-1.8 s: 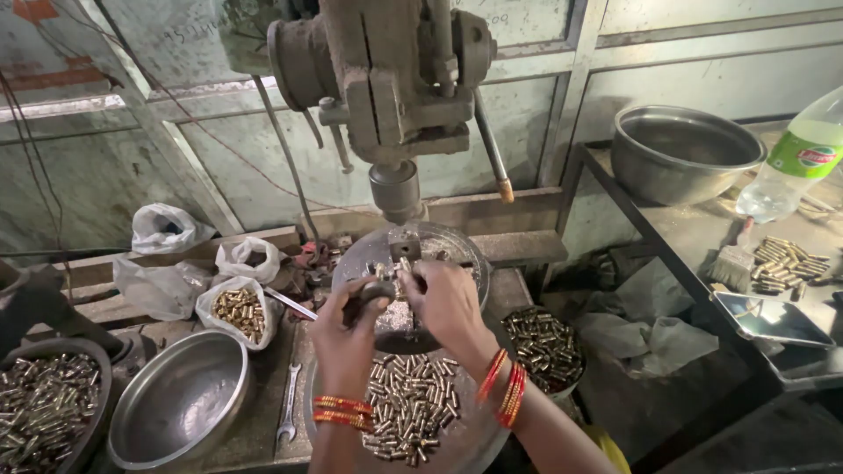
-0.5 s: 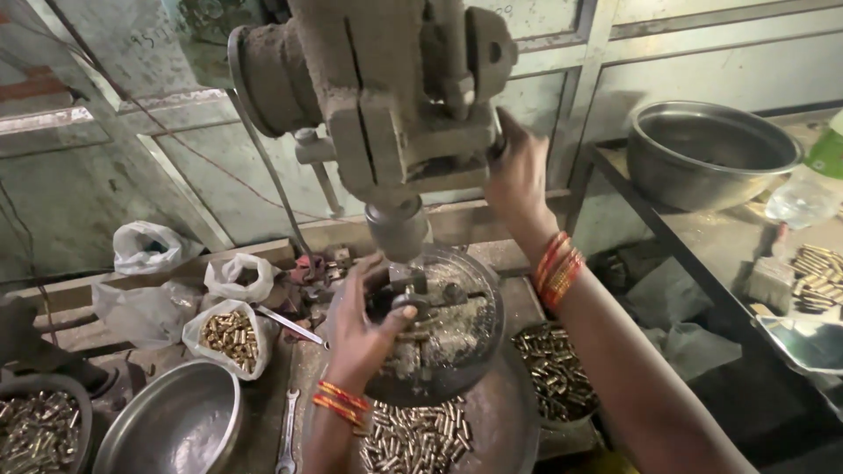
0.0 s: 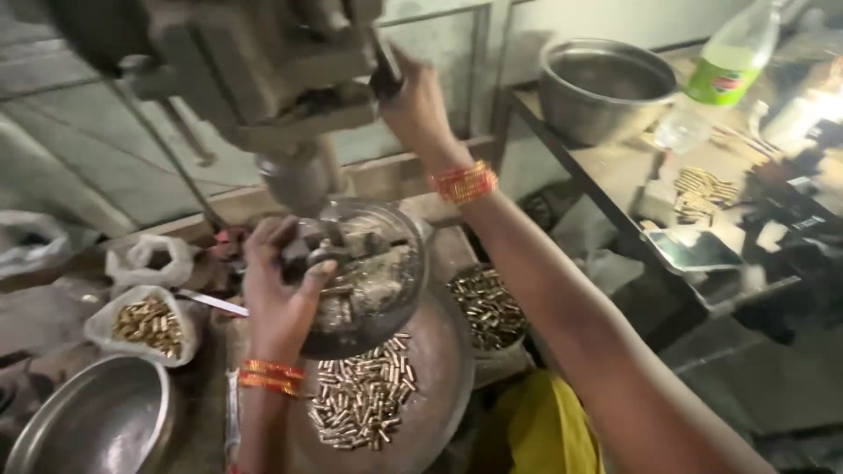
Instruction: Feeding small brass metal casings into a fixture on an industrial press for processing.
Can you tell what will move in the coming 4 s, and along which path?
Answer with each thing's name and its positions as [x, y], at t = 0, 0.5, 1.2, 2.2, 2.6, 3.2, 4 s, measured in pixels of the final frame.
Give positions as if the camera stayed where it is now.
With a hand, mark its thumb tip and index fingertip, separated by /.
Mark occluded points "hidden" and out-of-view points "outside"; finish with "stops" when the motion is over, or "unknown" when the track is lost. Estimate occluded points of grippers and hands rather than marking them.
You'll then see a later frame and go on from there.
round metal holder with knurled knob: [327, 257] [326, 258] [318, 286] [312, 254] [323, 247] [330, 259] [322, 255]
drill press feed lever with orange tip: [382, 63] [394, 91] [394, 91] [394, 91] [394, 91] [390, 54] [400, 80]
small brass casing: hidden hidden [441, 245] [319, 236] hidden hidden hidden
left hand: [338, 273]/[294, 229] [330, 271]/[326, 240] [334, 295]/[326, 273] [316, 259]/[304, 238] [315, 254]/[268, 211] [328, 265]/[287, 221] [325, 260]/[323, 232]
right hand: [387, 102]/[391, 54] [475, 303]/[473, 303] [449, 253]/[441, 239] [405, 282]/[376, 265] [411, 152]/[410, 105] [378, 53]/[374, 21] [466, 300]/[465, 294]

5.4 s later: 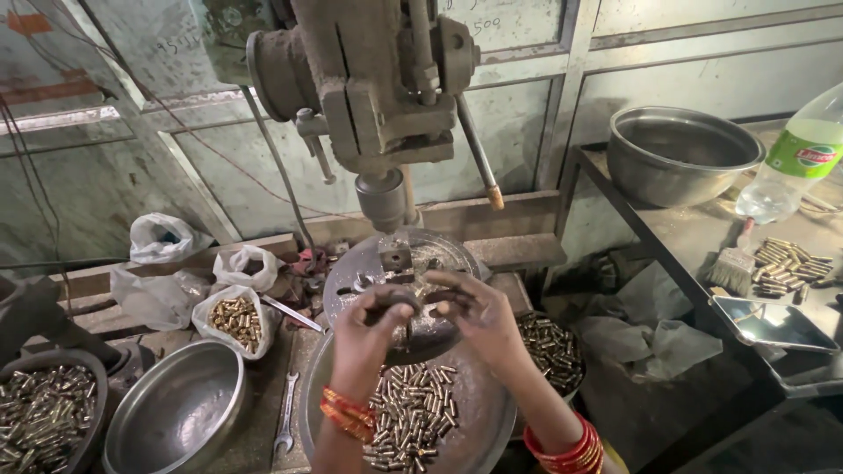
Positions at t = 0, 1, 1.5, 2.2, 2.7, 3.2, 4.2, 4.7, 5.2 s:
round metal holder with knurled knob: [396, 302] [400, 276] [402, 276] [400, 277] [401, 277] [397, 273] [383, 296] [410, 307] [398, 299]
drill press feed lever with orange tip: [479, 150] [479, 150] [477, 128] [472, 140] [492, 110] [481, 153] [474, 138] stops
small brass casing: hidden hidden hidden hidden hidden hidden [528, 303] [434, 293] [417, 287]
left hand: [407, 309]/[405, 289] [392, 277]/[371, 239] [403, 277]/[374, 230] [393, 284]/[375, 230] [407, 283]/[372, 231] [404, 286]/[385, 253] [395, 302]/[391, 282] [412, 308]/[422, 285] [403, 303]/[407, 285]
right hand: [438, 309]/[430, 283] [501, 266]/[496, 263] [465, 151]/[472, 112] [471, 174]/[462, 157] [485, 124]/[498, 98] [496, 240]/[496, 234] [521, 308]/[519, 300] [449, 287]/[442, 284] [434, 297]/[426, 274]

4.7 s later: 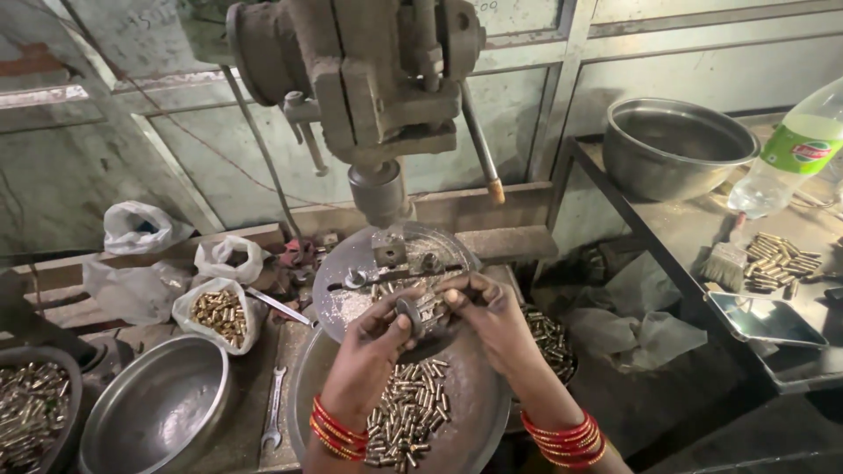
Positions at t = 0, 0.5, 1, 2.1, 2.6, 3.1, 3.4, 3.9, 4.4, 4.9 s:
round metal holder with knurled knob: [407, 317] [393, 307] [369, 268] [392, 264] [393, 273] [378, 293] [407, 311] [382, 284] [384, 278] [395, 274]
drill press feed lever with orange tip: [482, 142] [482, 142] [482, 142] [482, 142] [482, 142] [482, 142] [482, 142] [482, 142] [482, 142] [489, 96]
small brass casing: [432, 302] [415, 295] hidden hidden hidden hidden hidden hidden hidden hidden
small brass casing: hidden hidden hidden hidden hidden [506, 283] [425, 297] [385, 264] hidden hidden
left hand: [410, 319]/[419, 293] [399, 312]/[403, 293] [380, 276]/[363, 241] [396, 274]/[383, 244] [388, 281]/[398, 253] [392, 304]/[392, 283] [405, 313]/[413, 288] [382, 292]/[372, 269] [375, 282]/[364, 252] [393, 277]/[362, 229]
right hand: [448, 295]/[440, 291] [432, 307]/[424, 283] [476, 270]/[473, 259] [500, 265]/[496, 259] [505, 358]/[507, 357] [511, 289]/[511, 278] [443, 288]/[438, 283] [439, 297]/[433, 271] [480, 272]/[475, 259] [460, 105]/[466, 74]

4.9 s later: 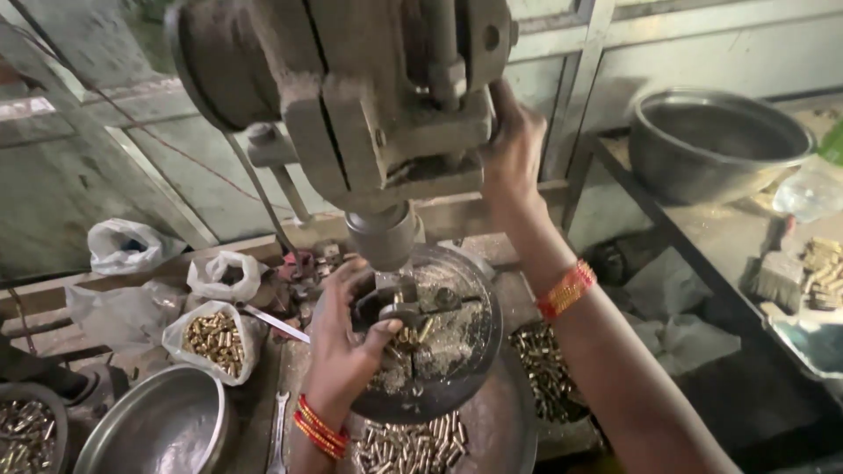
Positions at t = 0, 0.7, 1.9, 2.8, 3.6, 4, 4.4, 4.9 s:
round metal holder with knurled knob: [400, 315] [399, 316] [408, 356] [396, 311] [399, 310] [403, 312] [406, 305] [379, 331]
drill press feed lever with orange tip: [502, 105] [497, 164] [497, 164] [497, 164] [486, 113] [498, 151] stops
left hand: [399, 318]/[360, 263] [405, 320]/[401, 295] [409, 357]/[415, 331] [392, 319]/[391, 292] [413, 315]/[371, 264] [412, 312]/[401, 283] [413, 313]/[410, 286] [391, 338]/[389, 315]
right hand: [466, 114]/[472, 76] [544, 336]/[545, 335] [462, 324]/[460, 313] [486, 328]/[472, 312] [471, 108]/[472, 90] [531, 316]/[532, 316] [551, 351]/[551, 347] [515, 307]/[505, 290]

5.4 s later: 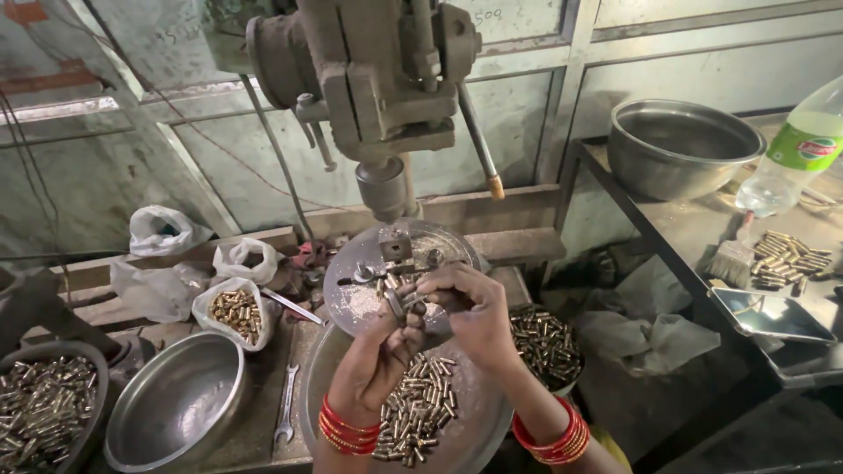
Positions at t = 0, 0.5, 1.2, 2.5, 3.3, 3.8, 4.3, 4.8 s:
round metal holder with knurled knob: [396, 305] [395, 280] [397, 273] [397, 273] [409, 309] [389, 274] [398, 270] [404, 264]
drill press feed lever with orange tip: [479, 140] [479, 140] [470, 129] [476, 143] [476, 143] [476, 143] [471, 116] [476, 119]
small brass casing: [415, 296] [396, 261] hidden hidden hidden hidden hidden hidden
left hand: [396, 310]/[409, 291] [387, 290]/[393, 262] [398, 279]/[369, 233] [400, 282]/[399, 260] [408, 311]/[418, 290] [385, 283]/[379, 261] [401, 278]/[372, 229] [408, 278]/[379, 236]
right hand: [448, 309]/[426, 287] [453, 301]/[434, 282] [461, 150]/[470, 112] [521, 339]/[519, 334] [439, 295]/[433, 285] [455, 296]/[442, 277] [468, 130]/[471, 97] [470, 146]/[472, 123]

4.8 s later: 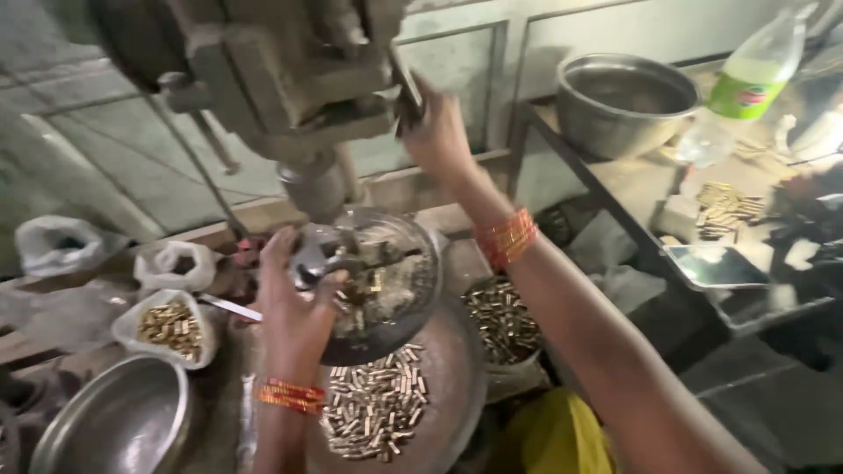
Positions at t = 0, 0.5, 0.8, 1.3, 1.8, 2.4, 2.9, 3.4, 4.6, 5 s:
round metal holder with knurled knob: [341, 266] [335, 272] [337, 271] [315, 305] [357, 311] [296, 310] [327, 269] [335, 259] [335, 256] [336, 264]
drill press feed lever with orange tip: [407, 86] [410, 102] stops
small brass casing: hidden hidden hidden [462, 258] [382, 291] [332, 255] [331, 247] hidden hidden hidden
left hand: [347, 281]/[306, 237] [339, 279]/[340, 251] [338, 282]/[338, 257] [330, 314]/[329, 288] [358, 313]/[365, 283] [312, 315]/[299, 290] [324, 285]/[325, 252] [332, 264]/[286, 214] [343, 263]/[339, 237] [342, 273]/[337, 249]
right hand: [405, 117]/[404, 89] [495, 320]/[500, 320] [486, 326]/[483, 317] [465, 265]/[463, 255] [402, 285]/[391, 273] [324, 265]/[348, 276] [386, 271]/[387, 251] [413, 137]/[430, 86] [518, 332]/[520, 325] [489, 312]/[496, 301]

